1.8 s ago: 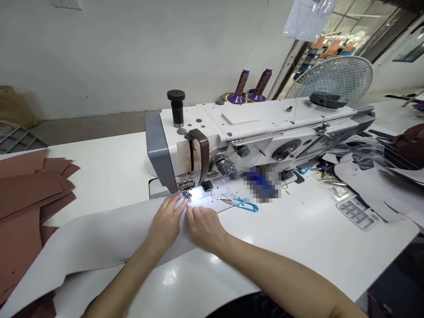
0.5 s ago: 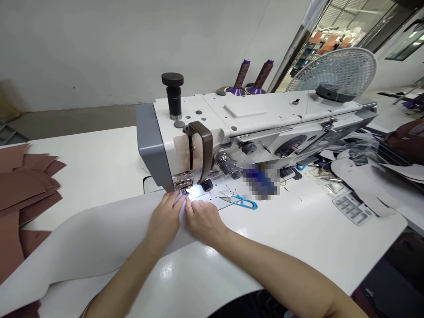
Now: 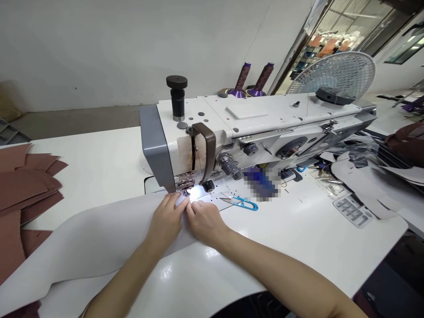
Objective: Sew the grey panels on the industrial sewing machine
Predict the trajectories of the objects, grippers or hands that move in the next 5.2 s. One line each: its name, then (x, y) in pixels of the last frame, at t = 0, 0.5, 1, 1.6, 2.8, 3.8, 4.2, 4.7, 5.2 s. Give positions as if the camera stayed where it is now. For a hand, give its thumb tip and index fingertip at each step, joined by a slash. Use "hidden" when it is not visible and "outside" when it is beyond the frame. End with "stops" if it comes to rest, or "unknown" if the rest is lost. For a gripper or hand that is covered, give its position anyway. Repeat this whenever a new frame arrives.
long curved grey panel: (101, 240) (100, 241) (102, 241) (101, 241) (113, 217) (121, 183) (123, 178) (119, 171) (119, 168)
left hand: (177, 206)/(189, 200) (176, 207)/(186, 200) (180, 206)/(186, 202) (181, 207)/(187, 199) (182, 211)/(186, 200) (183, 215)/(186, 206) (183, 210)/(186, 199) (182, 212)/(185, 207) (180, 210)/(185, 199)

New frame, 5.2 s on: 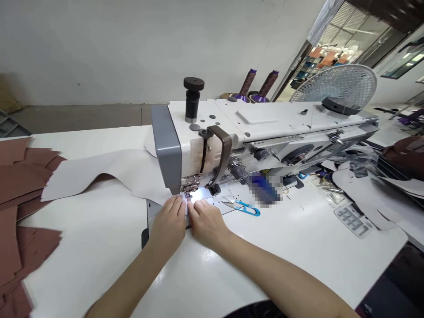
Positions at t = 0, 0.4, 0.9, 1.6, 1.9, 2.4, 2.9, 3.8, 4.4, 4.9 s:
long curved grey panel: (123, 166) (121, 164) (121, 163) (110, 197) (109, 202) (111, 204) (110, 203) (109, 175) (148, 283) (196, 293)
left hand: (182, 212)/(187, 202) (180, 209)/(185, 198) (176, 206)/(182, 195) (172, 210)/(179, 203) (179, 206)/(180, 209) (176, 205)/(186, 202) (171, 204)/(185, 200) (128, 193)/(136, 185) unknown
right hand: (195, 215)/(189, 206) (194, 213)/(189, 205) (192, 212)/(189, 204) (193, 209)/(190, 205) (190, 202)/(188, 205) (192, 206)/(190, 207) (191, 208)/(187, 201) (194, 211)/(188, 205) (192, 203)/(193, 210) (194, 215)/(192, 214)

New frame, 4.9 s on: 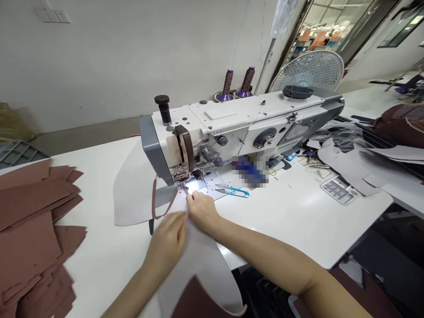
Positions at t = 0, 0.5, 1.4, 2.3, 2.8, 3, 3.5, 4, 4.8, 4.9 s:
long curved grey panel: (195, 261) (189, 261) (185, 260) (183, 252) (184, 251) (183, 249) (183, 246) (184, 239) (183, 231) (183, 230)
left hand: (185, 227)/(193, 223) (179, 211)/(186, 198) (178, 204)/(184, 193) (178, 203)/(186, 194) (178, 203)/(186, 194) stops

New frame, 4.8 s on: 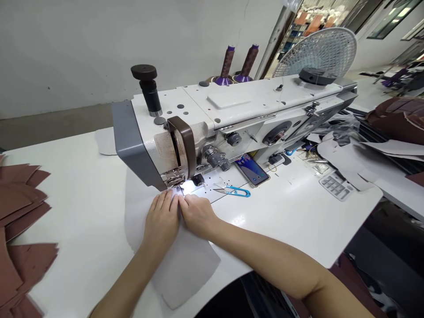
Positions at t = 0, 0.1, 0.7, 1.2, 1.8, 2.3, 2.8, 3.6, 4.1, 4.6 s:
long curved grey panel: (179, 240) (179, 239) (169, 222) (161, 214) (157, 213) (146, 203) (142, 198) (140, 193) (139, 190) (139, 188)

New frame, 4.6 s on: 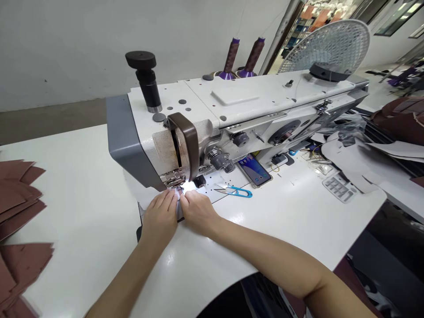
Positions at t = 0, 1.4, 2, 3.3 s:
long curved grey panel: (138, 187) (134, 176) (131, 169) (138, 154)
left hand: (173, 205)/(180, 196) (168, 203)/(176, 191) (165, 202)/(172, 191) (157, 166)/(158, 164)

